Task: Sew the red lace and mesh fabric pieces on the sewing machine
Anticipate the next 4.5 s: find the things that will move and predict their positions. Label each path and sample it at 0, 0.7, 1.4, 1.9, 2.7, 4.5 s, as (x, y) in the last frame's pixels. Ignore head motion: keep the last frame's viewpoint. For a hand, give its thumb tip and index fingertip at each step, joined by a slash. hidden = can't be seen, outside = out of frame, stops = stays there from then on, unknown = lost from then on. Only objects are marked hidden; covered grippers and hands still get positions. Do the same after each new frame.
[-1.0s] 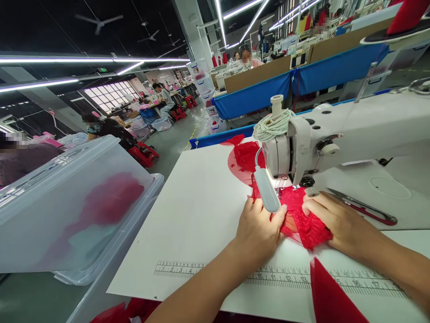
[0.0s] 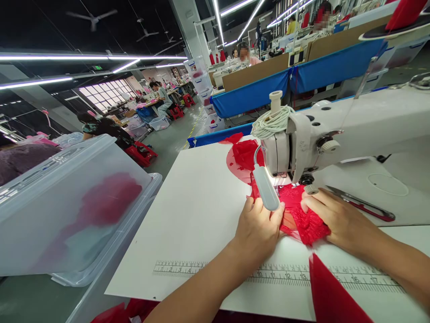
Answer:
red lace and mesh piece: (300, 214) (297, 209) (294, 203) (297, 210) (292, 201) (293, 199)
left hand: (283, 222)/(282, 203) (275, 216)/(278, 219) (287, 216)/(283, 214) (274, 218)/(289, 224) (287, 216)/(282, 227) (290, 207)/(280, 207)
right hand: (312, 215)/(311, 220) (309, 221)/(304, 216) (306, 211)/(302, 214) (311, 214)/(319, 229) (304, 223)/(299, 219) (316, 197)/(314, 205)

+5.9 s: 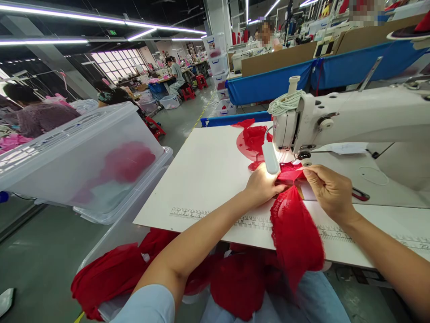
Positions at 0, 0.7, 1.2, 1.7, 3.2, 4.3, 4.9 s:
red lace and mesh piece: (289, 173) (290, 172) (292, 172) (289, 175) (287, 183) stops

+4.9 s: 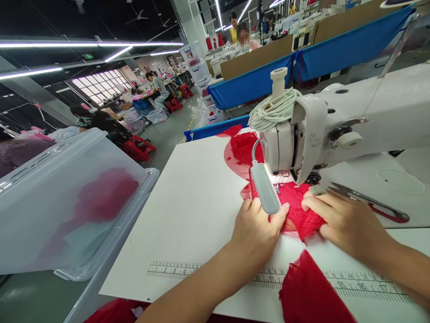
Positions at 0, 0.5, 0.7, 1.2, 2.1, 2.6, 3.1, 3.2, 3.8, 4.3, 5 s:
red lace and mesh piece: (296, 207) (295, 208) (295, 208) (295, 205) (292, 205) (292, 205) (291, 203) (291, 204) (289, 200) (289, 192) (292, 196)
left hand: (271, 219)/(285, 204) (273, 215)/(286, 205) (271, 215)/(285, 206) (269, 213)/(283, 204) (269, 213)/(282, 206) (271, 212)/(282, 205) (267, 210)/(280, 203) (267, 209)/(279, 203) (267, 211)/(272, 225) (282, 207)/(288, 210) (283, 205)/(271, 223)
right hand: (333, 215)/(311, 216) (333, 216)/(313, 216) (333, 216)/(315, 217) (329, 214)/(310, 213) (325, 211)/(309, 218) (325, 210)/(311, 217) (322, 209)/(311, 215) (321, 208)/(309, 214) (312, 208)/(295, 208) (300, 206)/(295, 211) (313, 208)/(297, 198)

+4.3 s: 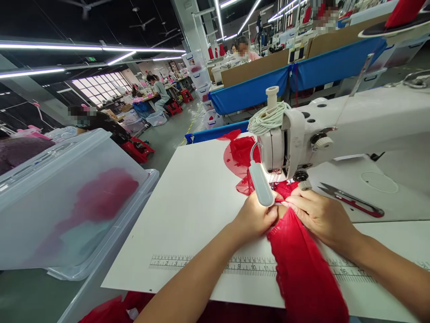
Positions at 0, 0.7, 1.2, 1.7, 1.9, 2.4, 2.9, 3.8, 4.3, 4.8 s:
left hand: (276, 203)/(282, 206) (277, 201)/(267, 218) (275, 199)/(268, 214) (272, 199)/(261, 214) (271, 199)/(261, 214) (274, 205)/(271, 215) (298, 233)/(278, 219) (296, 231)/(278, 210) (293, 227)/(279, 202) (302, 241)/(279, 205)
right hand: (292, 202)/(288, 207) (303, 203)/(289, 195) (320, 192)/(307, 192) (309, 194)/(312, 206) (303, 197)/(299, 199) (304, 202)/(291, 203) (306, 205)/(292, 210) (306, 203)/(292, 207) (307, 200)/(292, 203) (307, 199)/(293, 201)

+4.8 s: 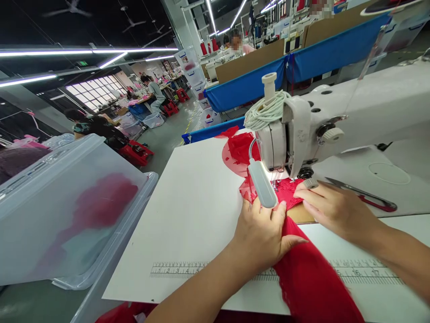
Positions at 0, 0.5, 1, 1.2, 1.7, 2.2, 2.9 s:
right hand: (312, 196)/(297, 199) (313, 196)/(300, 201) (311, 194)/(299, 200) (309, 196)/(293, 200) (307, 206)/(287, 208) (307, 204)/(286, 207) (298, 201)/(288, 205)

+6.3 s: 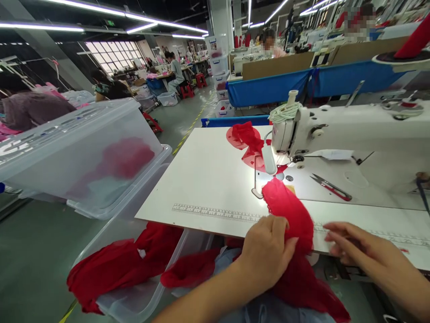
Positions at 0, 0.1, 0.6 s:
left hand: (295, 240)/(287, 233) (293, 226)/(284, 212) (255, 212)/(266, 210)

